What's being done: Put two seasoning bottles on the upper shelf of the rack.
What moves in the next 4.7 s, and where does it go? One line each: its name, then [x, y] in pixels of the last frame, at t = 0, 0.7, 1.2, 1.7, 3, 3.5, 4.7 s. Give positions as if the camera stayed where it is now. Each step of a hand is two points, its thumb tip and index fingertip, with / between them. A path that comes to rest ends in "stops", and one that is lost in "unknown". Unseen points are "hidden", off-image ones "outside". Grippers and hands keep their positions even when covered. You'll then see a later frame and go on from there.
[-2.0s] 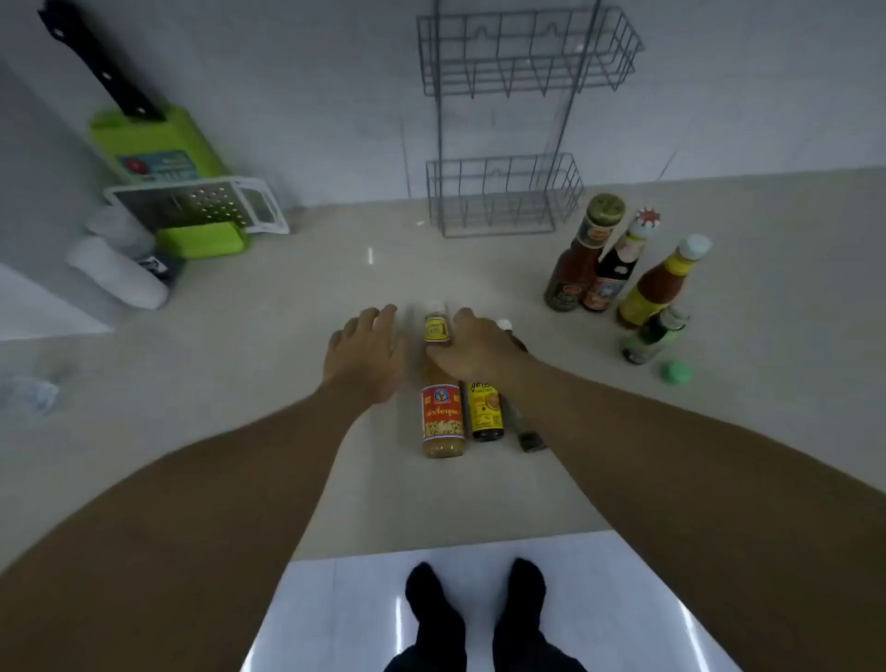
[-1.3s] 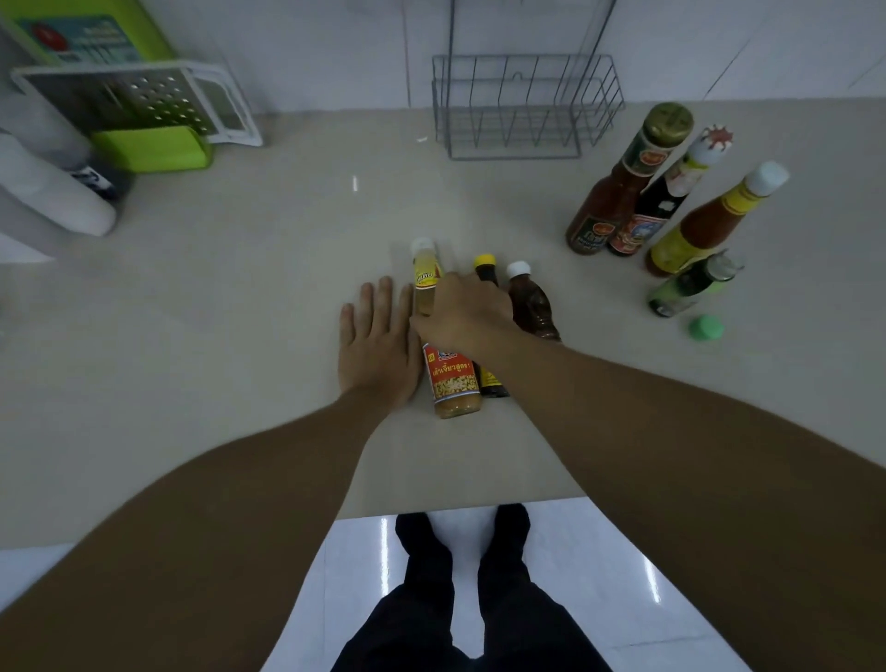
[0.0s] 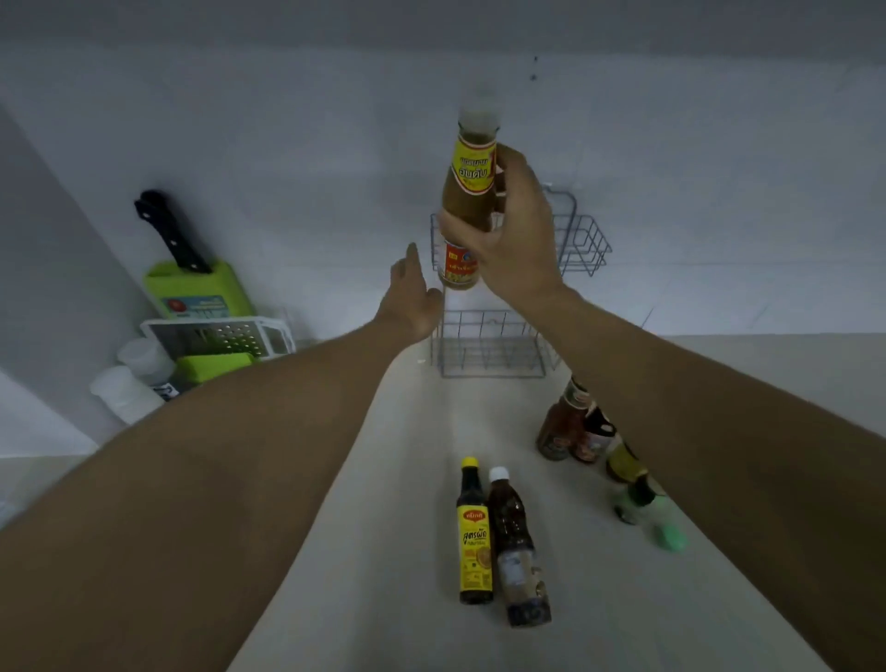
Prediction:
tall tan sauce bottle with red label: [469, 197] [457, 181] [453, 185] [457, 193] stops
dark Maggi bottle with yellow cap: [473, 533] [473, 533] [473, 533] [473, 533] [471, 462] [514, 202] [496, 209]
left hand: [433, 288]/[410, 245] [456, 262]/[443, 236] [473, 265]/[448, 241] [448, 300]/[434, 251] [448, 472]/[446, 436] [448, 289]/[417, 238] [463, 302]/[432, 242]
right hand: [439, 214]/[481, 159] [435, 191]/[463, 151] [430, 202]/[452, 184] [474, 240]/[504, 228] [447, 444]/[462, 421] [490, 189]/[532, 164] [487, 186]/[521, 184]

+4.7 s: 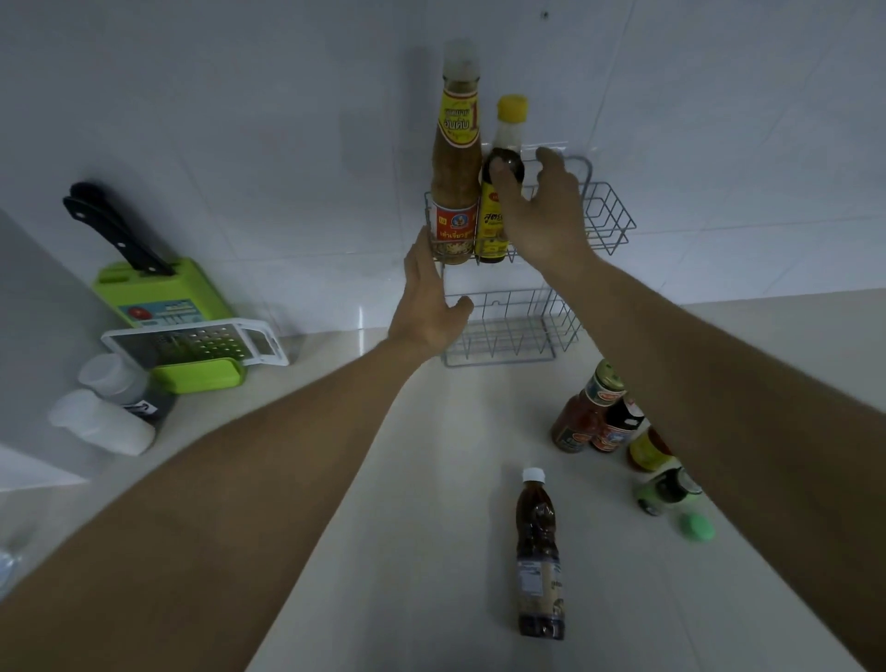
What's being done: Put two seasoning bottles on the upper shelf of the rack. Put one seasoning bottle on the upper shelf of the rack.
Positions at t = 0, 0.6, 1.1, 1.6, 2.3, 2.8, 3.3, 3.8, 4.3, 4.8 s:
brown plastic sauce bottle with white cap: [539, 556] [534, 548] [533, 539] [533, 366] [562, 139] [548, 175] stops
left hand: [470, 298]/[429, 229] [500, 505]/[484, 460] [501, 510]/[484, 463] [461, 422]/[461, 397] [476, 271]/[440, 212] stops
right hand: [495, 161]/[532, 153] [507, 512]/[552, 482] [507, 515]/[528, 481] [519, 370]/[546, 318] [528, 136]/[583, 77] [516, 179]/[556, 129] [521, 188]/[538, 154] [547, 97]/[523, 137] [566, 78]/[488, 137] [563, 85]/[502, 151]

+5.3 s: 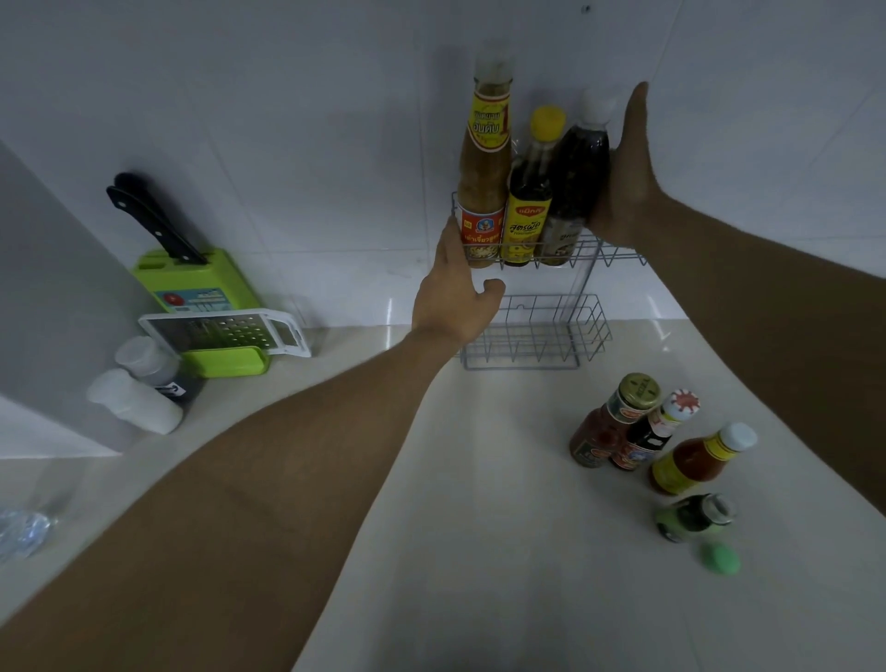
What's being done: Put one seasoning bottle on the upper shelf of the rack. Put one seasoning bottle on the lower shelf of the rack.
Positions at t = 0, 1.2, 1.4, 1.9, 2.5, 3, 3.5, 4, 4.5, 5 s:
red sauce bottle with gold cap: [611, 423] [611, 423] [612, 428] [608, 425] [521, 410] [510, 410] [520, 413] [515, 415] [507, 399] [519, 310]
left hand: [501, 276]/[462, 214] [572, 411]/[545, 354] [631, 484]/[619, 412] [622, 441]/[611, 426] [551, 410]/[541, 414] [543, 405]/[531, 411] [551, 408]/[541, 413] [546, 410]/[533, 415] [536, 385]/[515, 376] [464, 353]/[460, 342]
right hand: [630, 98]/[536, 141] [636, 292]/[641, 257] [629, 403]/[621, 358] [618, 407]/[607, 376] [504, 322]/[553, 347] [512, 324]/[540, 338] [502, 318]/[544, 328] [522, 325]/[547, 334] [494, 380]/[492, 369] [511, 316]/[519, 294]

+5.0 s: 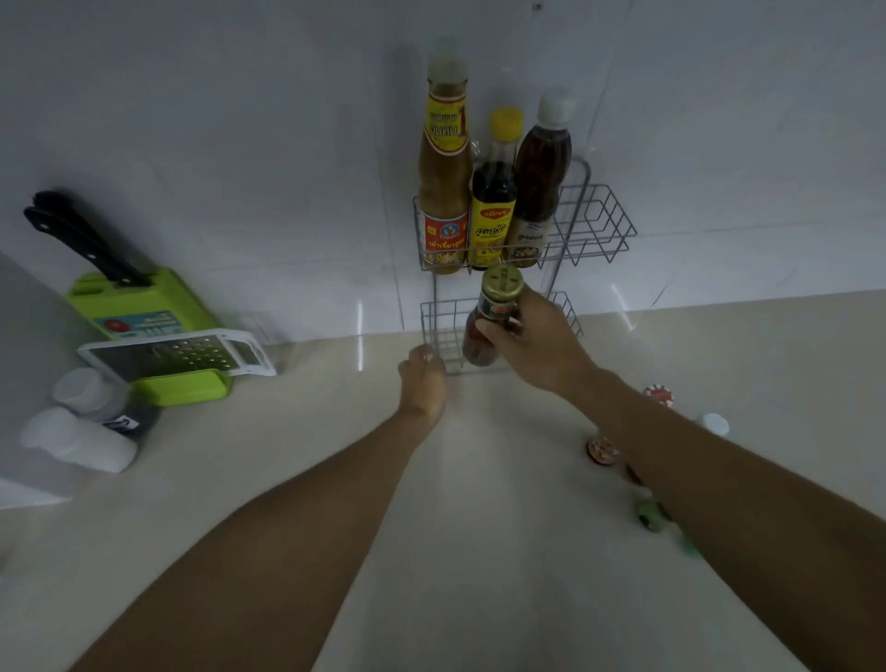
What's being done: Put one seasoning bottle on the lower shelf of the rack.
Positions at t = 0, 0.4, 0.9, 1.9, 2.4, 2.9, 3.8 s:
red sauce bottle with gold cap: [490, 317] [459, 310] [442, 321] stops
dark sauce bottle with red-and-white cap: [624, 431] [624, 431] [624, 431] [624, 431] [631, 425] [555, 408] [515, 435]
left hand: [436, 362]/[432, 350] [433, 349]/[430, 350] [433, 360]/[448, 349] [561, 432]/[537, 387] [647, 435]/[644, 419] [589, 397]/[581, 402] [548, 407]/[541, 417]
right hand: [482, 323]/[489, 300] [453, 323]/[457, 304] [428, 307]/[446, 297] [547, 320]/[552, 309] [630, 413]/[629, 392] [568, 317]/[590, 340] [504, 332]/[552, 359]

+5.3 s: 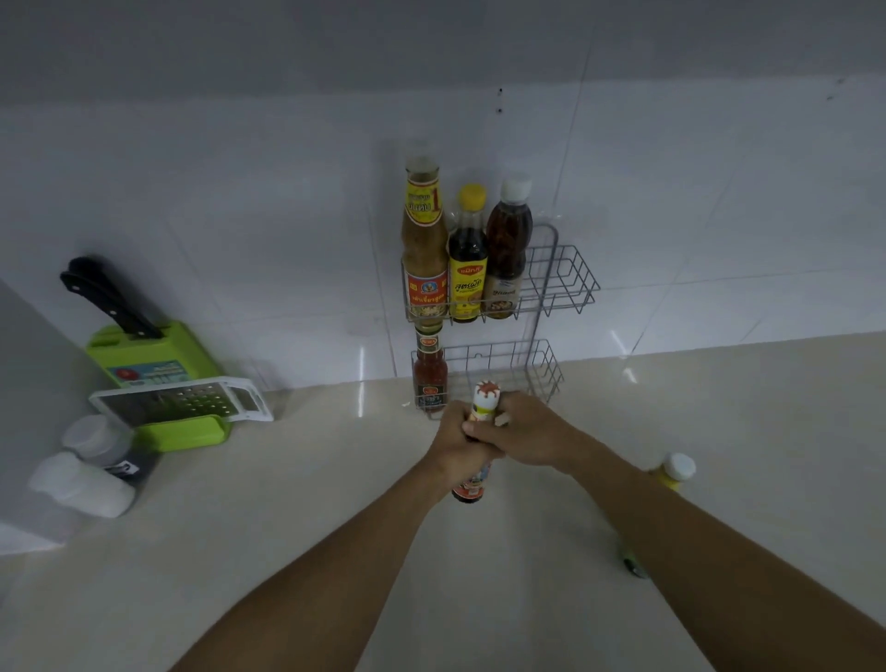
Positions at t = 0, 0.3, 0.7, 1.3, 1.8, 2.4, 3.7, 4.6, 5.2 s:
dark sauce bottle with red-and-white cap: [478, 443] [480, 370] [467, 357] [461, 365] stops
left hand: [498, 447]/[489, 423] [447, 432]/[425, 397] [442, 426]/[434, 385] [441, 429]/[431, 387] [451, 416]/[432, 390] [457, 424]/[435, 392] [450, 431]/[427, 383] stops
right hand: [464, 423]/[466, 422] [470, 365]/[481, 364] [455, 355]/[465, 349] [448, 355]/[464, 346] [447, 359]/[472, 339] [465, 291]/[486, 300] [470, 254]/[476, 215] [500, 274]/[493, 235] [495, 274]/[484, 247]

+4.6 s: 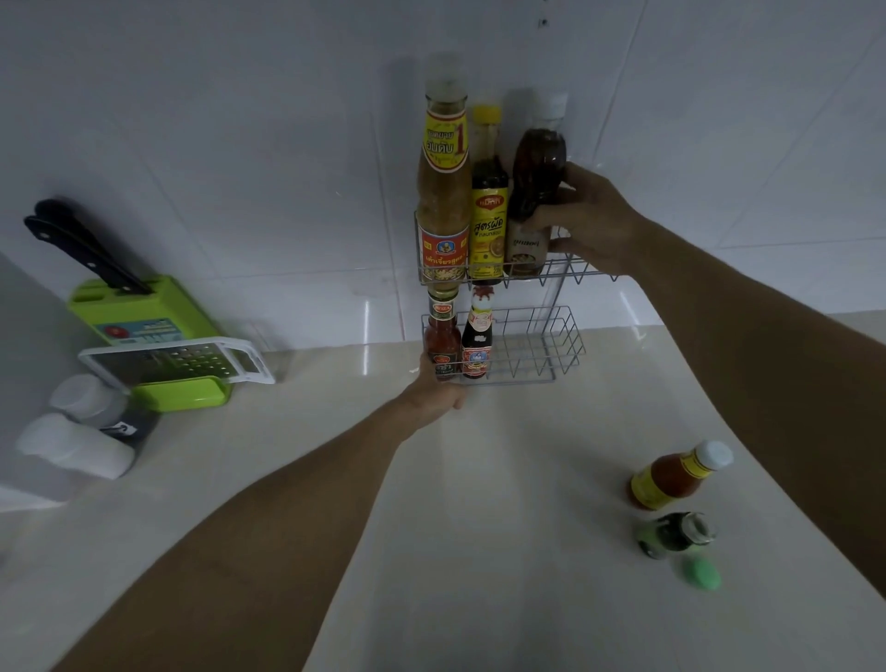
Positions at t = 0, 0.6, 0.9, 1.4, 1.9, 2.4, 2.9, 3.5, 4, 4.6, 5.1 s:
brown plastic sauce bottle with white cap: [536, 187] [540, 199] stops
orange chili sauce bottle with yellow label: [676, 477] [676, 477] [676, 477] [676, 477] [676, 477] [676, 477] [676, 477] [619, 423] [531, 440] [522, 447] [510, 447]
left hand: [459, 404]/[439, 351] [461, 404]/[445, 354] [461, 406]/[443, 351] [461, 404]/[439, 349] [458, 405]/[439, 351] [458, 401]/[449, 371] [644, 485]/[634, 426] [624, 453]/[617, 424] [545, 456]/[550, 438] [539, 465]/[540, 448] [521, 469]/[524, 441]
right hand: [529, 232]/[523, 185] [525, 232]/[511, 199] [511, 223]/[500, 191] [503, 231]/[492, 202] [516, 244]/[498, 209] [543, 274]/[555, 208] [686, 421]/[699, 401] [622, 382]/[638, 386] [515, 341]/[564, 363] [528, 360]/[568, 386] [509, 410]/[512, 418]

